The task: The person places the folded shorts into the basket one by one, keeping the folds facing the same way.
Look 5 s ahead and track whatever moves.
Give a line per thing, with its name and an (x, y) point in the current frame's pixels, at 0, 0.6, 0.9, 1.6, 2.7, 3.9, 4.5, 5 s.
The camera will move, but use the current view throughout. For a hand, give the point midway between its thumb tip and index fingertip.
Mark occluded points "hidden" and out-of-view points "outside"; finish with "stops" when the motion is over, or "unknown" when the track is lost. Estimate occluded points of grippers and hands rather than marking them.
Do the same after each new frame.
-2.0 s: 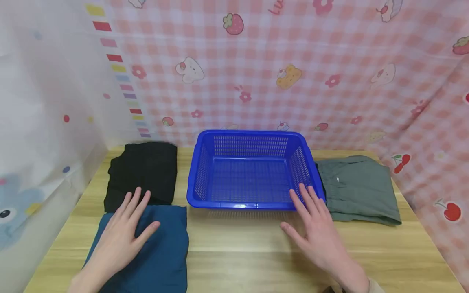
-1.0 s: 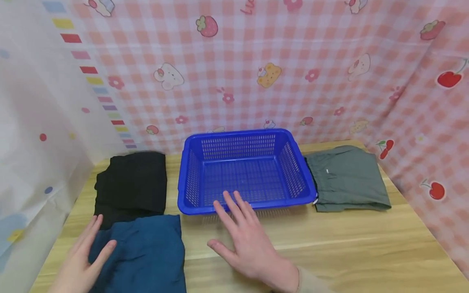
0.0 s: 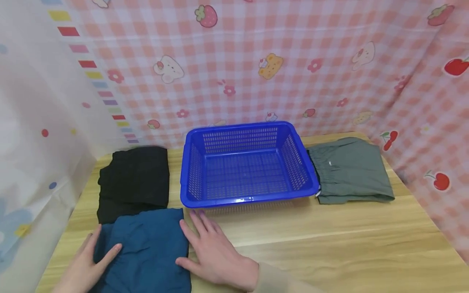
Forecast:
folded teal blue shorts: (143, 253) (145, 252) (149, 251) (160, 252) (183, 254) (233, 256) (253, 250) (250, 250)
left hand: (115, 231) (119, 239) (127, 240) (135, 235) (156, 233) (214, 228) (229, 222) (227, 221)
right hand: (179, 236) (174, 234) (178, 233) (180, 223) (198, 223) (242, 218) (262, 214) (266, 228)

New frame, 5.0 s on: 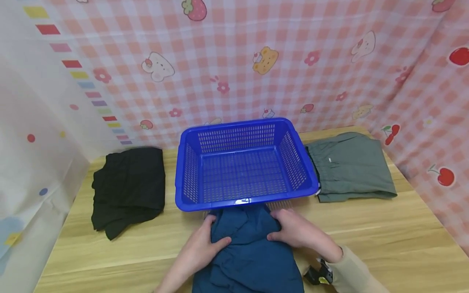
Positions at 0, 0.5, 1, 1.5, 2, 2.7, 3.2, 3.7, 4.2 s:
folded teal blue shorts: (248, 253) (256, 253) (261, 244) (251, 222) (241, 198) (235, 184) (230, 179) (231, 178) (222, 154)
left hand: (224, 223) (233, 226) (231, 229) (218, 211) (205, 186) (202, 174) (193, 169) (193, 173) (180, 152)
right hand: (265, 229) (272, 227) (274, 220) (274, 191) (268, 169) (263, 161) (259, 161) (261, 158) (255, 136)

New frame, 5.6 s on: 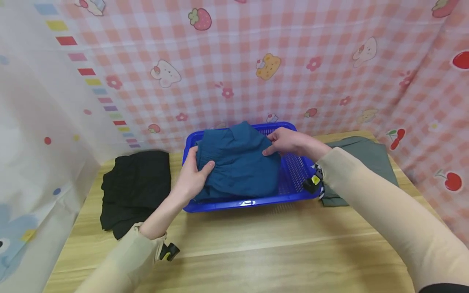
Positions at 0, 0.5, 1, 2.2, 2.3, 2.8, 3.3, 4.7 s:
folded teal blue shorts: (238, 162) (240, 168) (237, 171) (239, 175) stops
left hand: (208, 152) (207, 160) (209, 160) (213, 172) (214, 172) (213, 171) (216, 169) (208, 175)
right hand: (258, 151) (262, 161) (261, 159) (260, 166) (261, 167) (261, 166) (256, 156) (241, 169)

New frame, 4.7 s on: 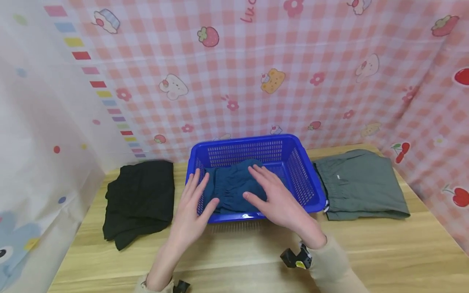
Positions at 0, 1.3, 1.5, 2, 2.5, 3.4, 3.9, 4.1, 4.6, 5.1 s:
left hand: (213, 185) (184, 182) (181, 182) (171, 185) (158, 189) (124, 190) (120, 190) stops
right hand: (245, 179) (219, 186) unknown

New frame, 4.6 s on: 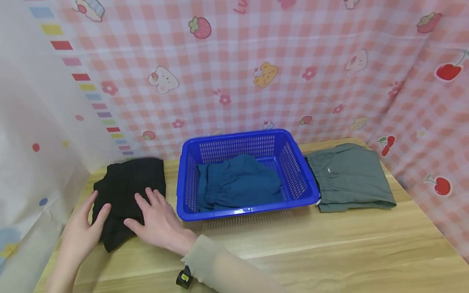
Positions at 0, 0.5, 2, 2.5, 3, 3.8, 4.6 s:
folded black shorts: (129, 198) (129, 198) (131, 218) (135, 227) (134, 233) (139, 239) (139, 245)
left hand: (107, 194) (108, 193) (106, 209) (115, 212) (117, 219) (119, 221) (125, 224)
right hand: (135, 203) (147, 198) (158, 204) (164, 200) (160, 205) (162, 213) (160, 222)

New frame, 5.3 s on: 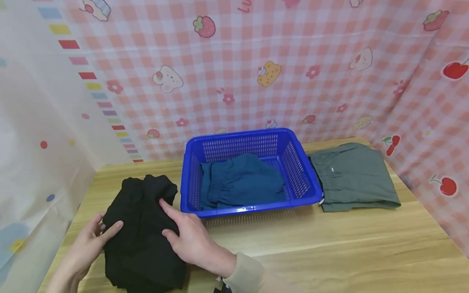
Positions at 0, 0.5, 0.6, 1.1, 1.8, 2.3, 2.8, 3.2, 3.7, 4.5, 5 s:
folded black shorts: (143, 233) (151, 220) (153, 217) (173, 204) (207, 181) (226, 175) (234, 170) (237, 167) (235, 162) (233, 148) (238, 165)
left hand: (127, 215) (128, 208) (129, 207) (144, 197) (174, 181) (192, 176) (199, 170) (201, 164) (198, 155) (199, 144) (206, 156)
right hand: (164, 212) (176, 198) (179, 196) (202, 181) (240, 166) (258, 166) (266, 158) (269, 155) (266, 149) (260, 142) (260, 150)

